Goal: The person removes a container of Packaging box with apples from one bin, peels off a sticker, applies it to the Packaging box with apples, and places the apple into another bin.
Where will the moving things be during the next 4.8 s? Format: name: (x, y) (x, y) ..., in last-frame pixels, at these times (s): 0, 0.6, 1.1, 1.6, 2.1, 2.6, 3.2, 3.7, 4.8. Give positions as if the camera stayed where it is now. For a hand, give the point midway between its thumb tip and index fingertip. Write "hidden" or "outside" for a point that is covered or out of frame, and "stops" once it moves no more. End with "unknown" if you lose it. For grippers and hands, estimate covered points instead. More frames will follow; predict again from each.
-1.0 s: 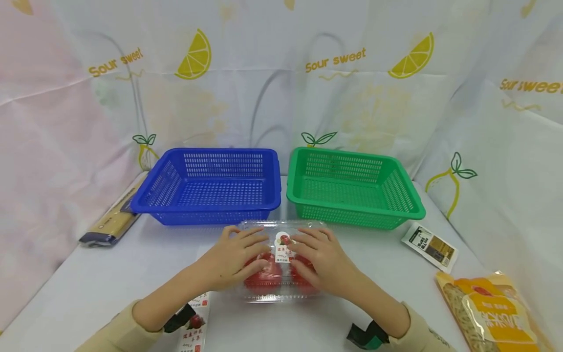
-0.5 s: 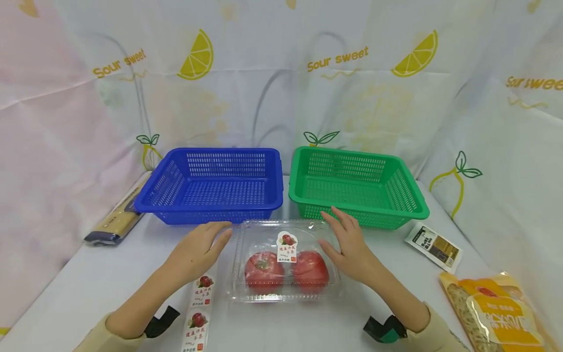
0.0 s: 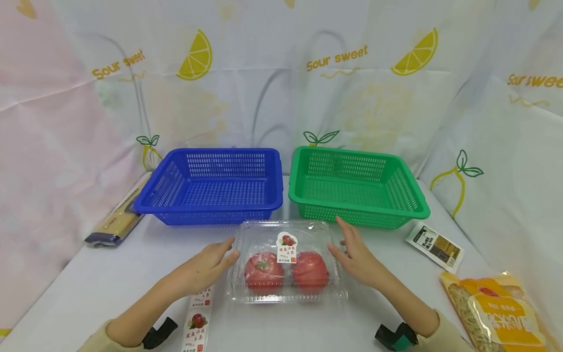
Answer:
clear plastic box with red apples: (286, 262) (287, 263) (287, 263) (283, 263) (283, 262) (283, 262) (280, 264) (274, 257) (242, 206)
left hand: (230, 244) (234, 250) (234, 250) (234, 250) (238, 253) (242, 263) (240, 265) (231, 259) (198, 209)
right hand: (329, 231) (323, 240) (323, 243) (321, 245) (318, 248) (316, 250) (313, 253) (312, 245) (281, 194)

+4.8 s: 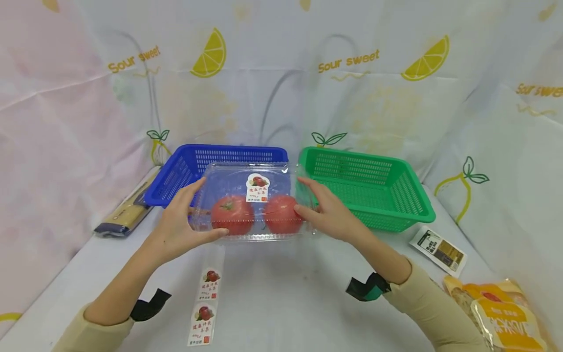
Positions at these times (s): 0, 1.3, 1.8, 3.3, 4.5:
clear plastic box with red apples: (254, 202) (227, 165) (230, 171) (228, 182) (229, 183)
left hand: (211, 204) (189, 162) (193, 169) (195, 182) (199, 183)
right hand: (291, 192) (253, 153) (253, 160) (249, 173) (248, 173)

